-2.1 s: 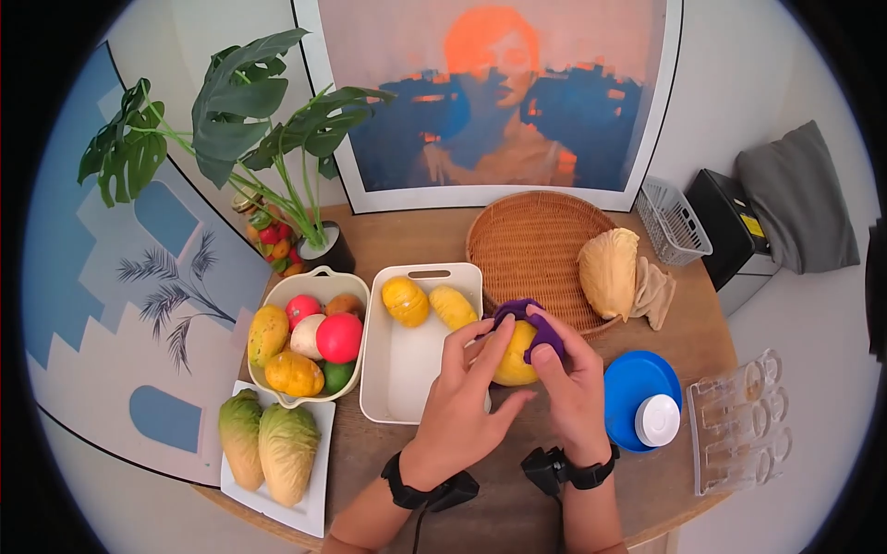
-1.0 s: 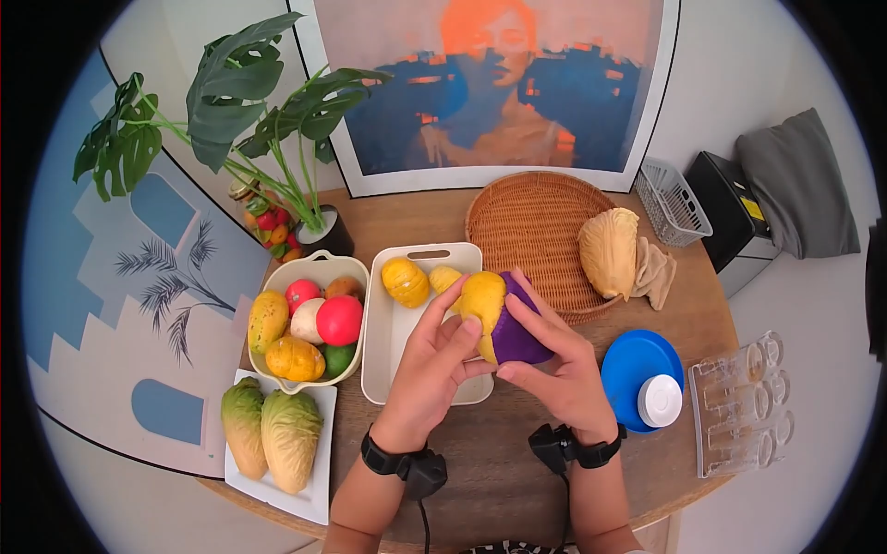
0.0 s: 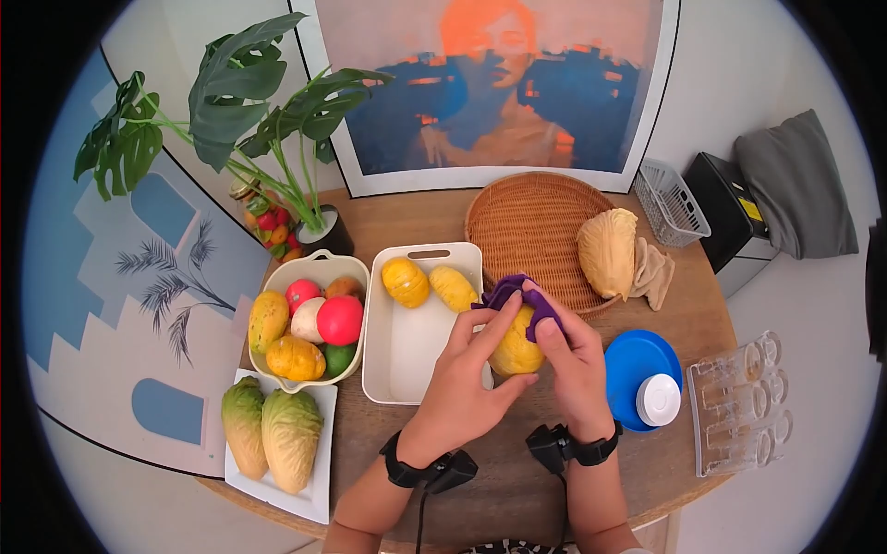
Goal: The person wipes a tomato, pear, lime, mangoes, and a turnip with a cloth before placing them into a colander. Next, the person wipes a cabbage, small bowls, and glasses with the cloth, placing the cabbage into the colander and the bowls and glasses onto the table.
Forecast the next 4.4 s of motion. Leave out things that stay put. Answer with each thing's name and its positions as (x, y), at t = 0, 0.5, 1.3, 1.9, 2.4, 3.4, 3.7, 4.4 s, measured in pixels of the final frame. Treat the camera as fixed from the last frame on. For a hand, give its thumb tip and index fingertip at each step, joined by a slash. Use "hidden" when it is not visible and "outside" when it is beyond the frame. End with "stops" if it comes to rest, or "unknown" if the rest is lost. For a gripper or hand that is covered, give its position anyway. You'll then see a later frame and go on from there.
purple cloth: (527, 303) (516, 320) (531, 303) (518, 319) (534, 318) (526, 319) (538, 314) (518, 320)
yellow mango with dark spots: (516, 342) (477, 310) (531, 352) (482, 303) (504, 333) (483, 312) (511, 343) (479, 304)
left hand: (525, 379)/(516, 294) (481, 329)/(463, 277) (541, 390)/(524, 301) (478, 332)/(476, 278) (526, 374)/(508, 293) (483, 338)/(471, 284) (515, 378)/(506, 301) (467, 321)/(463, 278)
right hand: (540, 322)/(527, 287) (508, 367)/(503, 304) (545, 322)/(534, 291) (501, 366)/(506, 303) (519, 340)/(526, 298) (510, 342)/(515, 291) (533, 325)/(527, 292) (510, 348)/(505, 297)

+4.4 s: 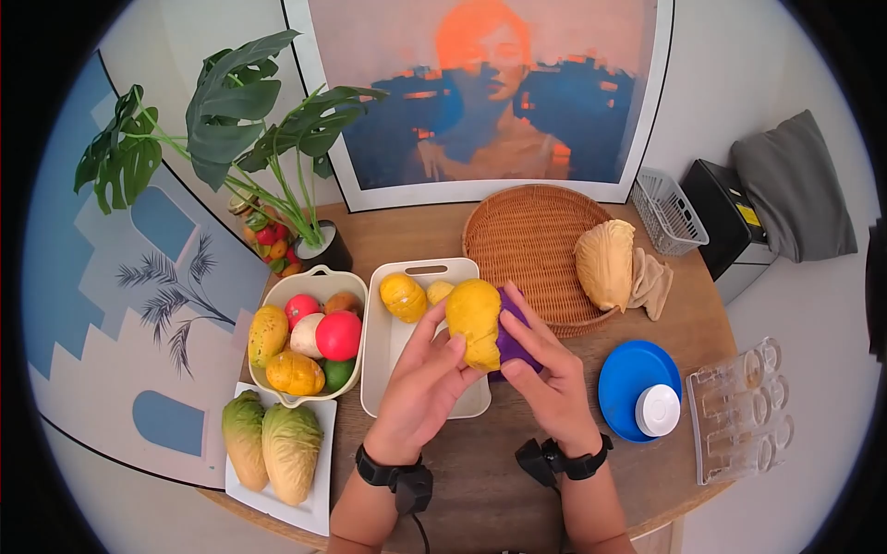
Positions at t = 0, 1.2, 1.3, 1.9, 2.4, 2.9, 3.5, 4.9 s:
purple cloth: (513, 337) (531, 323) (526, 329) (531, 333) (528, 330) (526, 328) (539, 323) (514, 318)
yellow mango with dark spots: (474, 321) (511, 354) (499, 346) (508, 351) (497, 336) (501, 341) (513, 344) (529, 363)
left hand: (463, 339)/(459, 295) (518, 398)/(498, 311) (508, 382)/(489, 305) (515, 376)/(498, 309) (493, 355)/(482, 294) (509, 368)/(485, 294) (508, 367)/(494, 300) (533, 402)/(517, 319)
right hand: (505, 365)/(500, 314) (542, 337)/(518, 303) (531, 347)/(516, 304) (522, 362)/(516, 313) (536, 344)/(518, 302) (513, 360)/(506, 323) (542, 351)/(527, 313) (547, 339)/(531, 310)

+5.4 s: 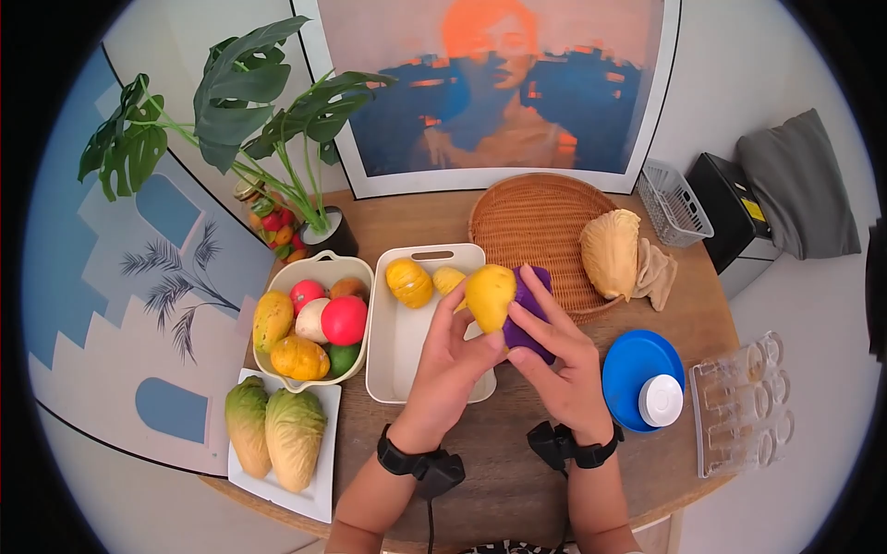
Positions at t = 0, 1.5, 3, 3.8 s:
purple cloth: (527, 316) (537, 309) (574, 339) (577, 336)
yellow mango with dark spots: (489, 296) (529, 358) (317, 278) (318, 279)
yellow mango with slice lines: (449, 283) (449, 283) (449, 283) (469, 294)
left hand: (497, 337)/(473, 281) (516, 383)/(517, 311) (307, 285)/(307, 255) (448, 295)/(464, 281)
right hand: (513, 355)/(511, 304) (555, 349)/(540, 297) (634, 295)/(601, 287) (632, 297)/(603, 285)

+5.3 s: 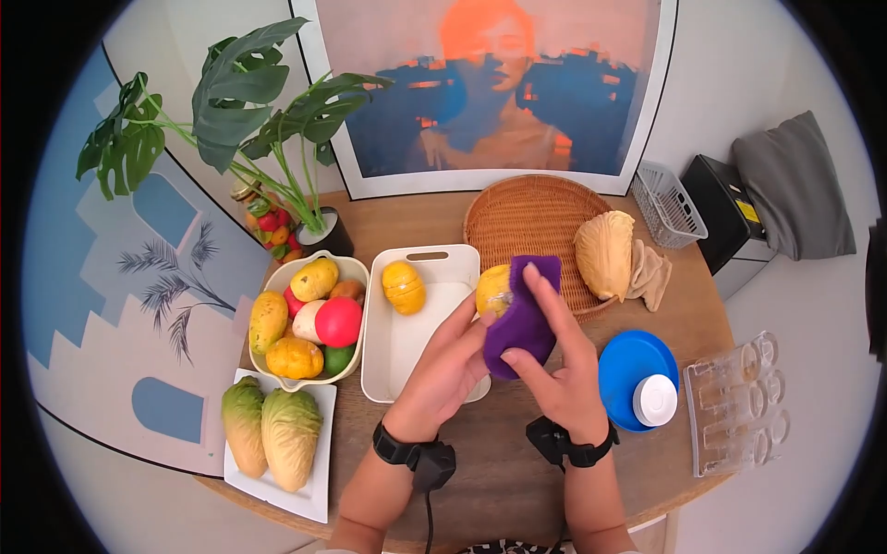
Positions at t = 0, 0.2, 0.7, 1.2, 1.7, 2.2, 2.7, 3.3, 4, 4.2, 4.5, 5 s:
purple cloth: (524, 319) (550, 314) (552, 310) (523, 328) (555, 310) (540, 324) (555, 333) (563, 309) (563, 316) (576, 312) (582, 301) (550, 322)
yellow mango with slice lines: (496, 294) (523, 330) (520, 328) (495, 299) (532, 347) (512, 321) (525, 333) (536, 338) (544, 327) (548, 334) (554, 345) (523, 310)
left hand: (487, 310)/(501, 284) (516, 345)/(516, 292) (522, 364)/(512, 286) (488, 322)/(480, 275) (532, 386)/(531, 303) (514, 347)/(509, 289) (496, 337)/(521, 305) (532, 366)/(523, 302) (519, 327)/(531, 298) (524, 344)/(532, 300) (537, 378)/(538, 307) (520, 348)/(509, 286)
right hand: (515, 349)/(534, 279) (542, 332)/(555, 279) (548, 323)/(539, 282) (506, 358)/(522, 285) (572, 309)/(558, 290) (528, 346)/(536, 280) (529, 363)/(539, 301) (563, 317)/(551, 290) (545, 334)/(559, 286) (569, 320)/(564, 294) (600, 302)/(580, 297) (517, 379)/(550, 275)

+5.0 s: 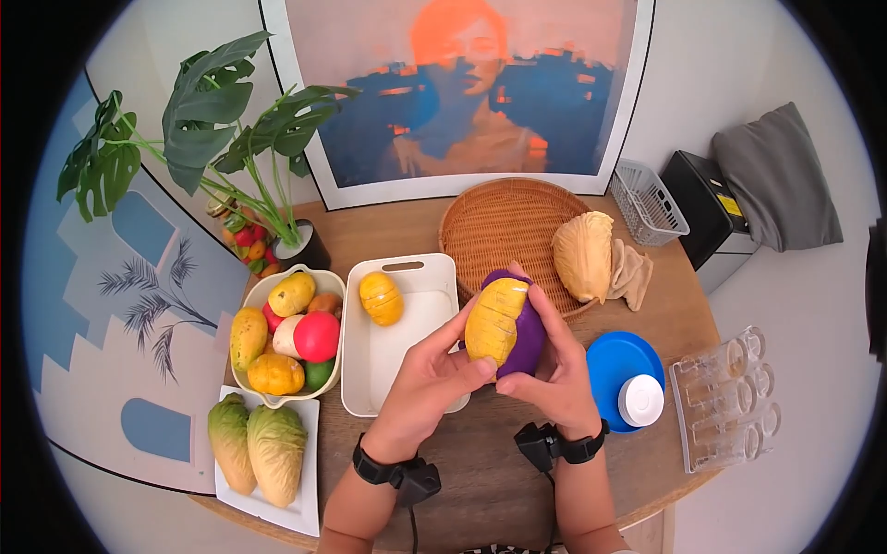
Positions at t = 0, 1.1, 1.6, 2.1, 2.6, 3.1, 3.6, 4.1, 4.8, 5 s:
purple cloth: (524, 334) (531, 334) (561, 347) (557, 338) (493, 337) (522, 369) (543, 344) (517, 340) (522, 351) (529, 373)
yellow mango with slice lines: (495, 323) (497, 331) (534, 345) (526, 351) (463, 314) (494, 329) (513, 354) (501, 353) (490, 378) (374, 347)
left hand: (494, 361)/(483, 297) (471, 343)/(478, 299) (507, 377)/(512, 323) (518, 393)/(516, 320) (452, 327)/(458, 299) (486, 353)/(481, 298) (518, 400)/(511, 314) (514, 385)/(501, 312) (499, 407)/(496, 338) (398, 368)/(367, 310)
right hand: (493, 392)/(522, 285) (491, 394)/(538, 273) (547, 346)/(552, 302) (557, 317)/(536, 299) (453, 376)/(481, 297) (468, 404)/(503, 305) (567, 308)/(526, 294) (540, 318)/(512, 293) (561, 315)/(543, 332) (618, 307)/(587, 321)

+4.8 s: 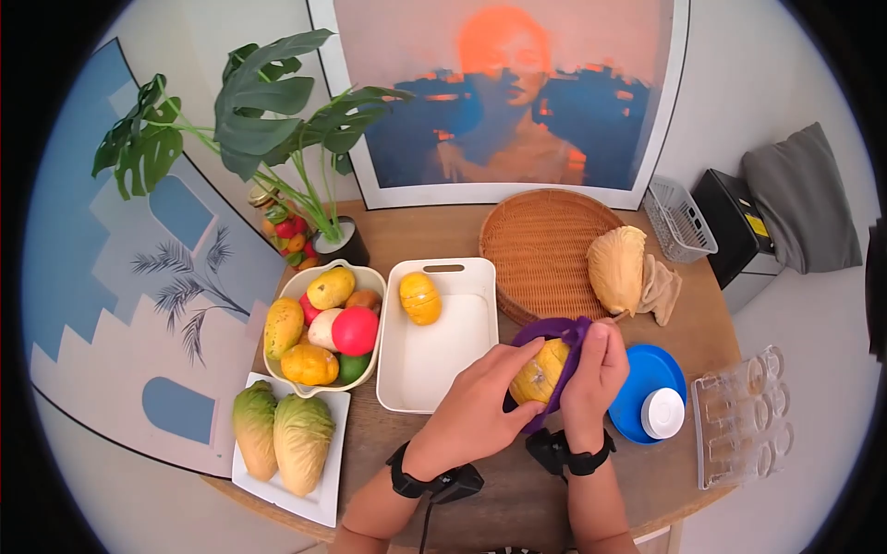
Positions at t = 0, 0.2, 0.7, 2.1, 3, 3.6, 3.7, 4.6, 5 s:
purple cloth: (563, 355) (567, 376) (582, 367) (557, 346) (567, 340) (547, 335) (563, 335) stops
yellow mango with slice lines: (541, 373) (438, 334) (322, 303) (330, 298) stops
round golden-yellow fruit: (420, 298) (420, 298) (420, 298) (560, 395) (555, 365) (532, 384) (532, 377) (529, 334) (547, 355)
left hand: (537, 407)/(539, 340) (443, 363)/(417, 306) (329, 311)/(304, 267) (551, 387)/(550, 332) (558, 396)/(566, 336) (541, 369)/(542, 334) (554, 380)/(553, 337) (546, 361)/(526, 299) (539, 380)/(560, 324)
right hand: (601, 323)/(583, 337) (653, 318)/(624, 330) (623, 313)/(627, 299) (588, 356)/(571, 336) (590, 328)/(571, 304) (550, 361)/(549, 320) (557, 357)/(562, 319) (549, 342)/(557, 301) (577, 316)/(547, 306)

